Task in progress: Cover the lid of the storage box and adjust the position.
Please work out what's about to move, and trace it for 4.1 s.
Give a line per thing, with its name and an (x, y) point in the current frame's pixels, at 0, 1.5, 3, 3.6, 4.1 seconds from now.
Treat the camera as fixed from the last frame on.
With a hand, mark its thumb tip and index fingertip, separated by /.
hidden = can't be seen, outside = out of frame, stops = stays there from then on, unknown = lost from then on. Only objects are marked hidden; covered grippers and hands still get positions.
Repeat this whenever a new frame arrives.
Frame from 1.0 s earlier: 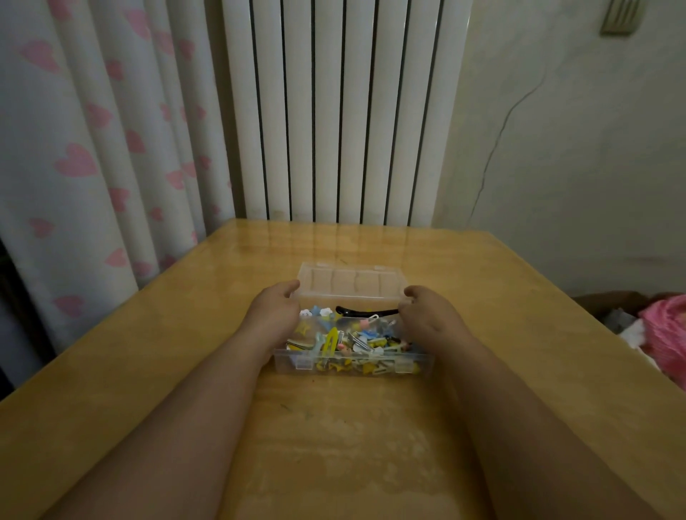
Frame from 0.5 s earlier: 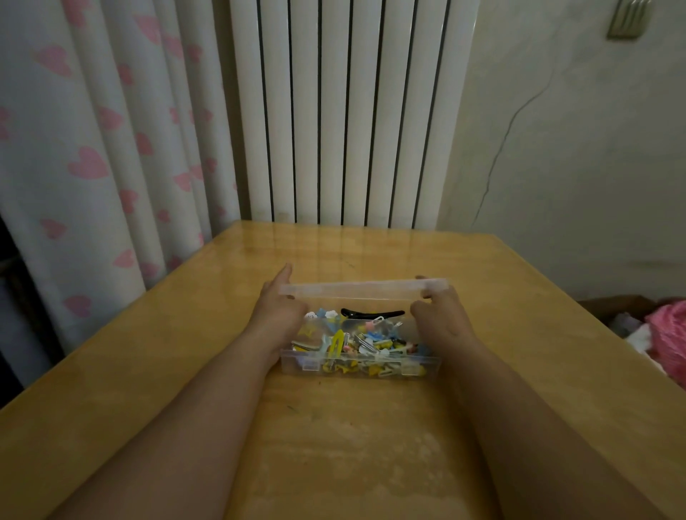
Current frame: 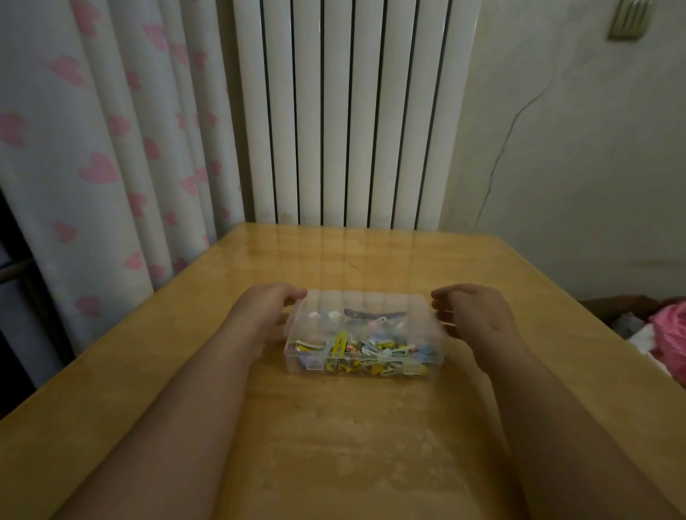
clear plastic storage box of hair clips: (363, 335) (365, 324) (364, 324) (306, 286) (264, 260)
left hand: (301, 295)/(310, 293) (334, 355)/(332, 311) (308, 334)/(315, 306) (250, 290)/(260, 276) (216, 264)/(222, 254)
right hand: (447, 301)/(428, 297) (399, 346)/(385, 307) (415, 337)/(407, 317) (352, 295)/(346, 284) (304, 265)/(300, 258)

